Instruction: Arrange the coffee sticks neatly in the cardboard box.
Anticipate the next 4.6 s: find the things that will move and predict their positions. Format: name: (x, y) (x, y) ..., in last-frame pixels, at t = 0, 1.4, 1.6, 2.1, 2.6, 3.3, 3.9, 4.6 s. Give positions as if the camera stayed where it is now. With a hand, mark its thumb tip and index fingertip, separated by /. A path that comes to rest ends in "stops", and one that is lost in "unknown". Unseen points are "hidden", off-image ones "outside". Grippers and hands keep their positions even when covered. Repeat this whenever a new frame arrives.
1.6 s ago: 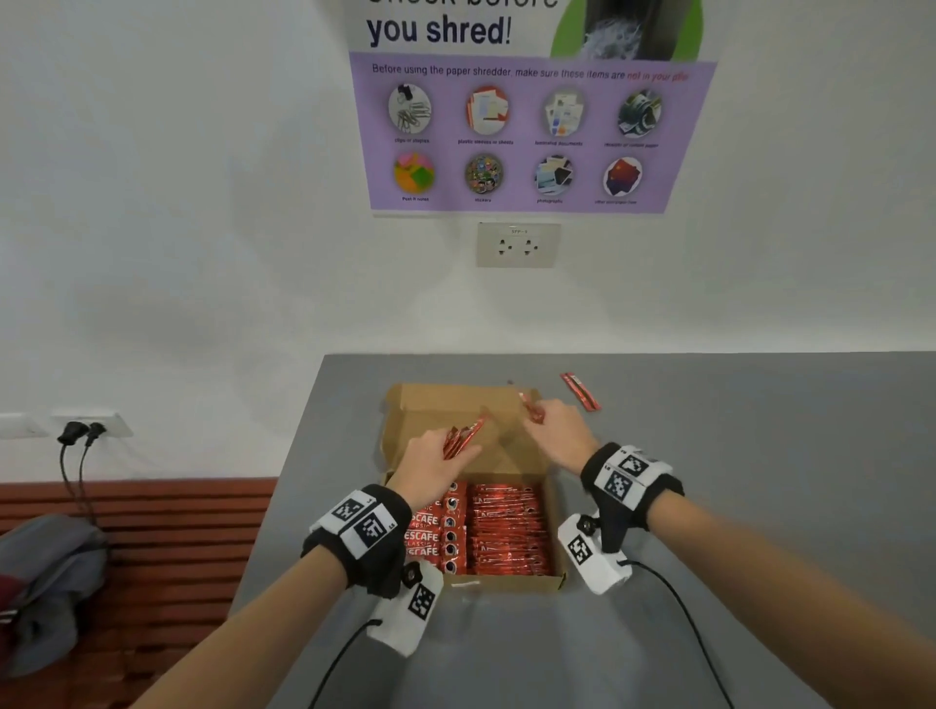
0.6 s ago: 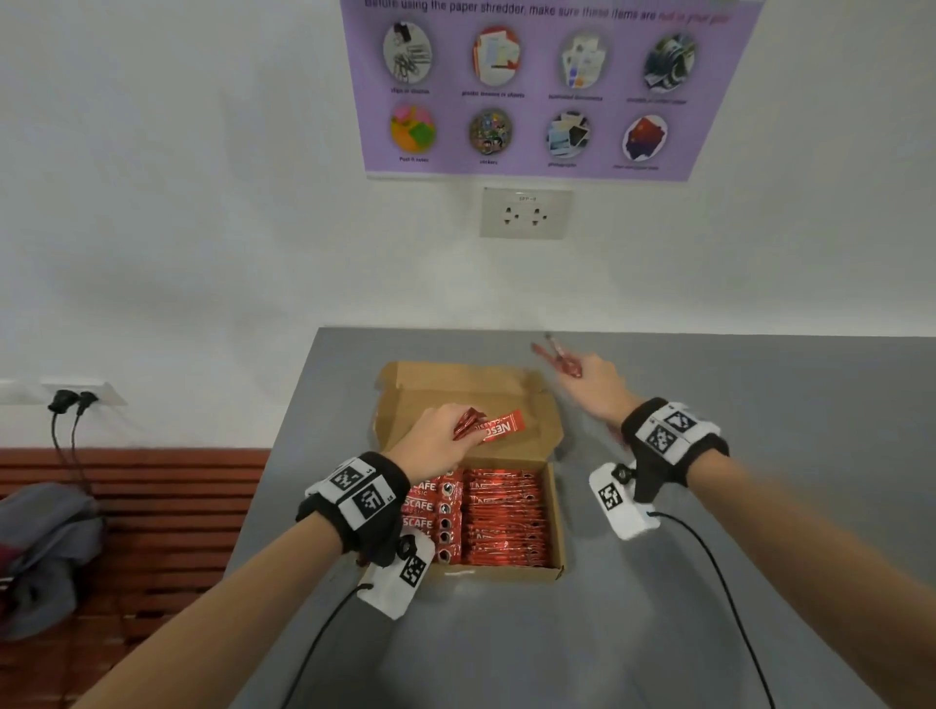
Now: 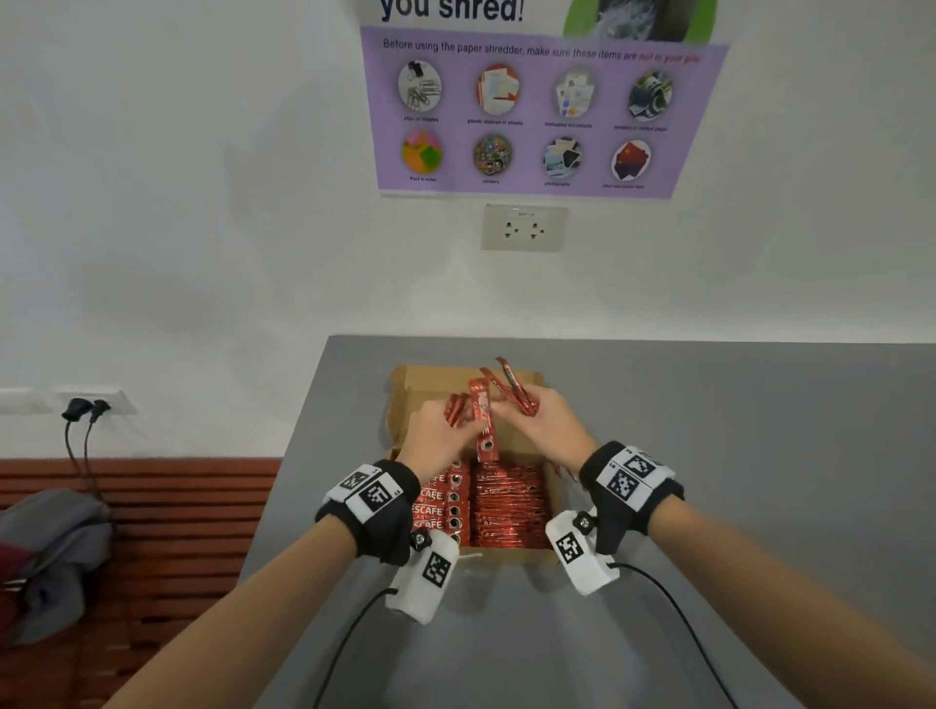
bunch of red coffee sticks: (459, 409) (477, 443) (467, 403) (436, 400) (457, 414) (465, 428) (461, 409) (472, 451)
bunch of red coffee sticks: (513, 390) (536, 431) (519, 423) (520, 413) (526, 427) (538, 418) (531, 430) (542, 442)
left hand: (487, 417)/(482, 425) (489, 443)/(485, 435) (495, 399)/(495, 413) (466, 400)/(460, 384) (487, 411)/(490, 436) (501, 451)/(500, 447) (498, 411)/(489, 416) (498, 473)/(490, 462)
right hand: (488, 405)/(489, 410) (528, 449)/(535, 442) (512, 439)/(512, 428) (500, 420)/(501, 427) (500, 438)/(500, 436) (516, 440)/(525, 433) (511, 443)/(510, 451) (534, 465)/(535, 468)

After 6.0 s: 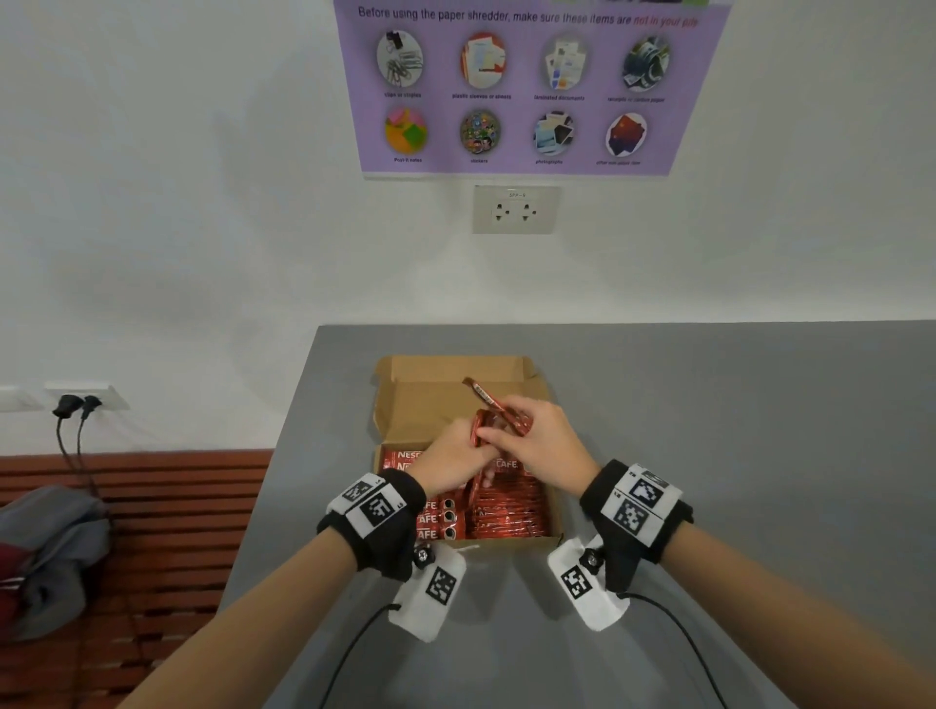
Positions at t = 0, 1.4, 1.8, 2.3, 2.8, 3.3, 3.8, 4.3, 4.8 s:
bunch of red coffee sticks: (481, 431) (454, 404) (464, 440) (465, 450) (462, 436) (481, 434) (469, 429) (490, 453) (498, 459)
bunch of red coffee sticks: (497, 408) (529, 424) (540, 438) (532, 444) (544, 437) (526, 422) (548, 415) (557, 418) (556, 441)
left hand: (502, 445)/(507, 451) (479, 413)/(475, 413) (477, 464)/(476, 459) (479, 465)/(475, 464) (477, 440)/(473, 455) (492, 439)/(502, 449) (504, 459)/(503, 451) (521, 474)/(511, 455) (515, 481)/(505, 455)
right hand: (476, 430)/(480, 421) (511, 443)/(516, 445) (527, 466)/(528, 460) (527, 458)/(533, 464) (524, 446)/(531, 446) (503, 432)/(499, 427) (522, 426)/(527, 430) (539, 431)/(546, 439) (536, 457)/(542, 468)

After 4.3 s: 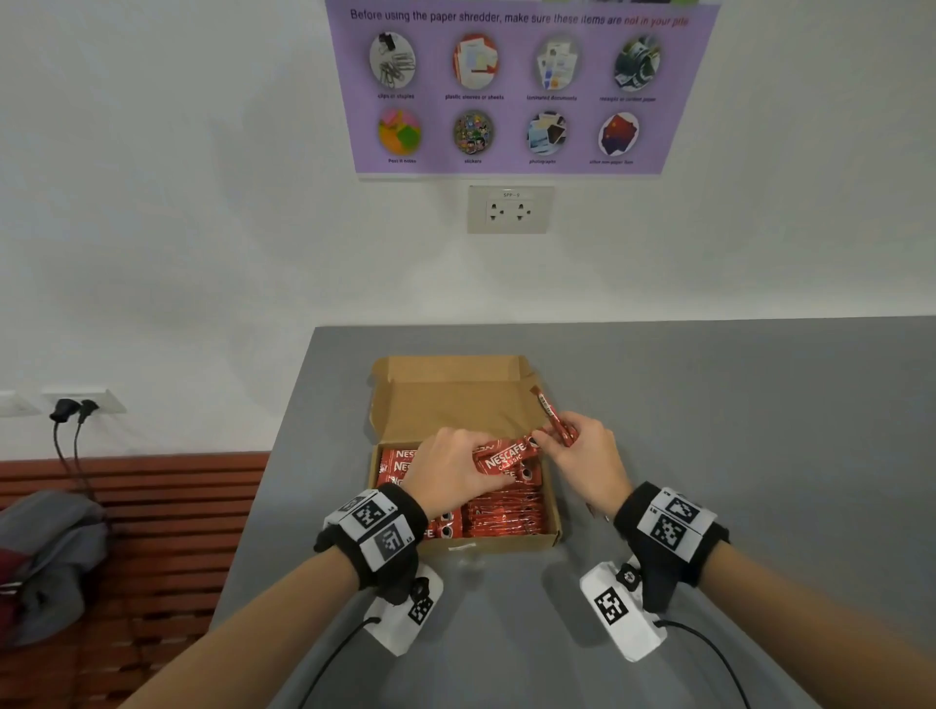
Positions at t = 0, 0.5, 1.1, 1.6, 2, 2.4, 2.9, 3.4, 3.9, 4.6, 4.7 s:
bunch of red coffee sticks: (486, 452) (494, 458) (485, 448) (495, 445) (507, 448) (503, 453) (499, 496) hidden hidden hidden hidden
bunch of red coffee sticks: (553, 417) (551, 439) (555, 436) (541, 422) (530, 425) (535, 444) (532, 466) (526, 454) (508, 449) (508, 429) (514, 441)
left hand: (517, 473)/(507, 453) (511, 480)/(502, 454) (497, 458)/(492, 447) (485, 442)/(493, 416) (510, 458)/(505, 456) (489, 461)/(490, 456) (491, 495)/(487, 495) (488, 426)/(489, 396) (479, 441)/(484, 447) (496, 410)/(507, 434) (493, 416)/(505, 430)
right hand: (534, 430)/(541, 437) (532, 456)/(537, 466) (527, 442)/(534, 444) (517, 436)/(521, 449) (501, 450)/(511, 449) (520, 460)/(515, 459) (517, 495)/(524, 494) (508, 467)/(514, 468) (497, 460)/(502, 465) (479, 455)/(488, 445) (480, 459)/(482, 438)

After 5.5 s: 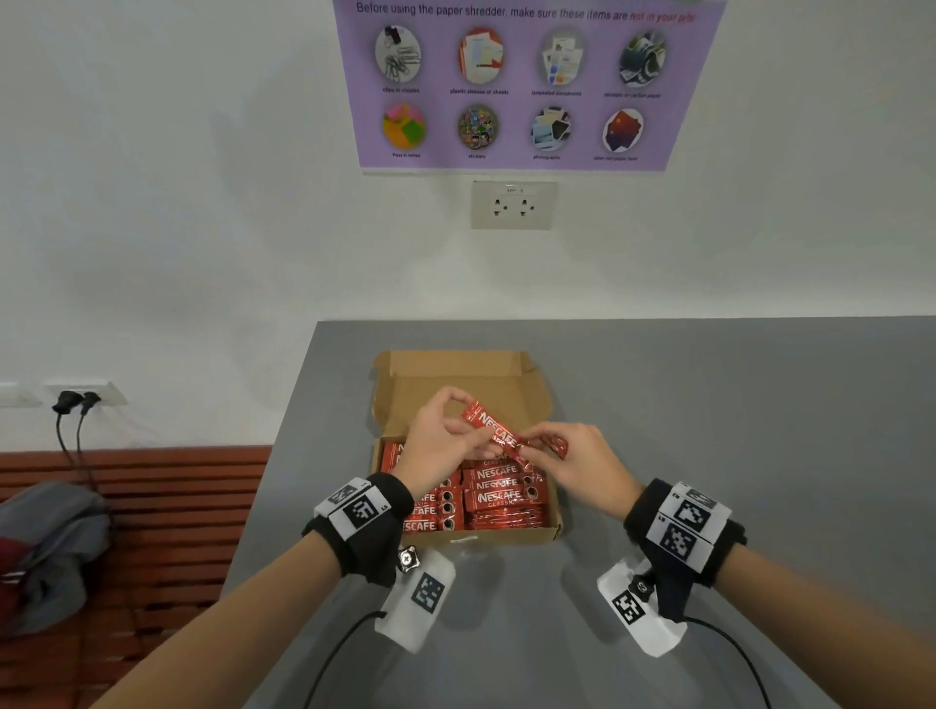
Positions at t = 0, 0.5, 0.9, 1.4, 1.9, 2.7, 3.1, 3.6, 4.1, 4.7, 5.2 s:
bunch of red coffee sticks: (547, 443) (557, 467) (553, 468) (552, 445) (551, 420) hidden hidden hidden hidden hidden hidden
red Nescafe coffee stick: (497, 433) (505, 495) hidden hidden hidden hidden hidden hidden hidden hidden hidden
red Nescafe coffee stick: hidden hidden hidden hidden (491, 425) (507, 438) (493, 443) (509, 395) (522, 412) (511, 403) (504, 422)
left hand: (495, 430)/(484, 404) (488, 484)/(493, 478) (484, 500)/(485, 494) (508, 431)/(520, 430) (462, 411)/(467, 391) (544, 462)/(541, 451) (509, 439)/(520, 443) (453, 408)/(467, 431) (487, 423)/(504, 416) (507, 425)/(506, 425) (479, 437)/(500, 432)
right hand: (517, 449)/(512, 437) (529, 484)/(538, 489) (529, 492)/(537, 490) (492, 468)/(505, 376) (514, 416)/(510, 434) (526, 364)/(518, 388) (513, 385)/(502, 400) (541, 373)/(538, 367) (510, 394)/(535, 414) (498, 402)/(499, 409) (496, 409)/(498, 406)

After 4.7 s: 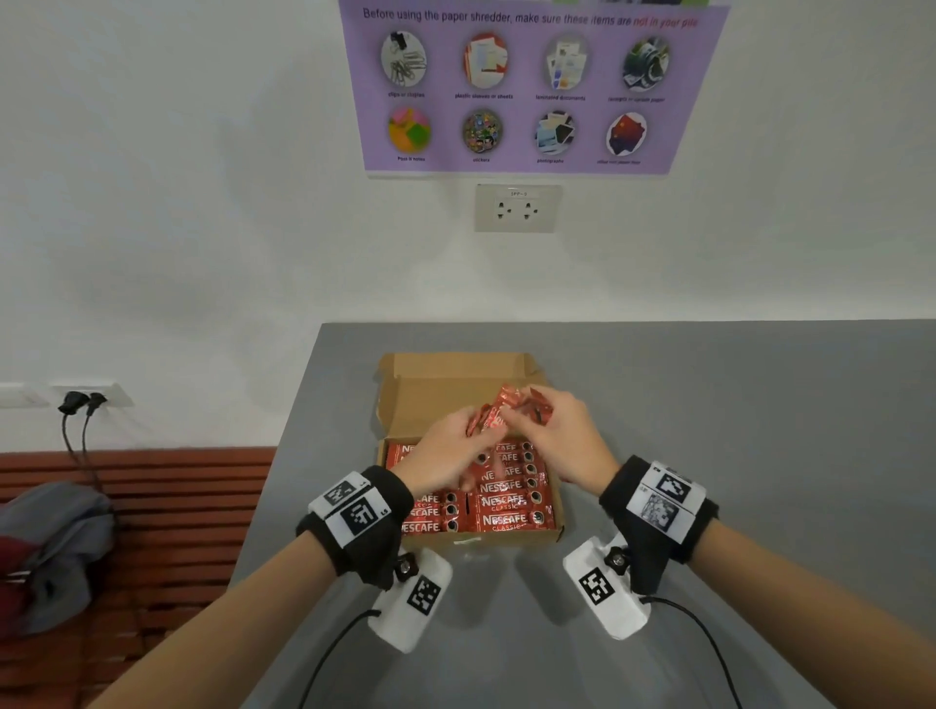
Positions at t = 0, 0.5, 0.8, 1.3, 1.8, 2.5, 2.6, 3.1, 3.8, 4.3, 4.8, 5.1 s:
red Nescafe coffee stick: (515, 405) (508, 424) (517, 432) (502, 446) (498, 489) (505, 519) stops
red Nescafe coffee stick: hidden hidden hidden (463, 625) (463, 625) (463, 625) (463, 625) (462, 626) (450, 475) (433, 434) (421, 447) (426, 449)
left hand: (511, 427)/(510, 427) (483, 439)/(504, 434) (490, 441)/(494, 421) (473, 430)/(482, 421) (498, 476)/(495, 472) (487, 504)/(488, 507) (486, 512)/(488, 514) (471, 439)/(472, 444) (430, 411)/(432, 419) (409, 423)/(409, 419) (403, 434)/(401, 434) (416, 414)/(418, 407)
right hand: (502, 404)/(503, 411) (499, 410)/(502, 408) (501, 420)/(505, 419) (502, 436)/(503, 436) (491, 480)/(498, 479) (523, 522)/(521, 511) (521, 525)/(520, 514) (467, 594)/(449, 575) (455, 470)/(448, 469) (454, 430)/(459, 429) (441, 444)/(449, 443) (447, 378)/(438, 395)

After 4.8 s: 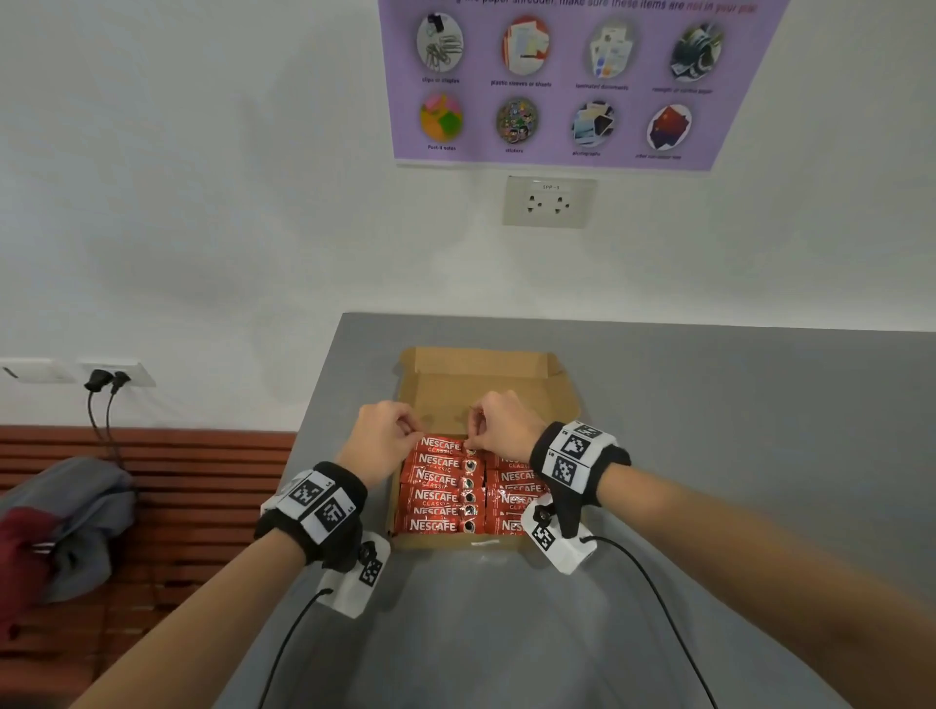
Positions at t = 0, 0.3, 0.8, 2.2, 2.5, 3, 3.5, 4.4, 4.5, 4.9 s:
red Nescafe coffee stick: hidden hidden (468, 394) (463, 453) (468, 448) (470, 434) (483, 482) (490, 419) (487, 422) (498, 430)
red Nescafe coffee stick: hidden hidden hidden (508, 409) (502, 390) (531, 384) (515, 443) (506, 428) stops
left hand: (423, 430)/(421, 430) (437, 411)/(439, 404) (473, 407)/(476, 398) (496, 412)/(499, 412) (484, 404)/(490, 397) (463, 399)/(490, 398) (505, 445)/(521, 422) (464, 406)/(485, 407) (479, 410)/(501, 412) (491, 422)/(505, 408)
right hand: (461, 442)/(469, 441) (470, 376)/(461, 393) (531, 337)/(501, 350) (507, 395)/(501, 392) (502, 406)/(508, 373) (524, 384)/(515, 375) (492, 453)/(502, 432) (518, 415)/(515, 408) stops

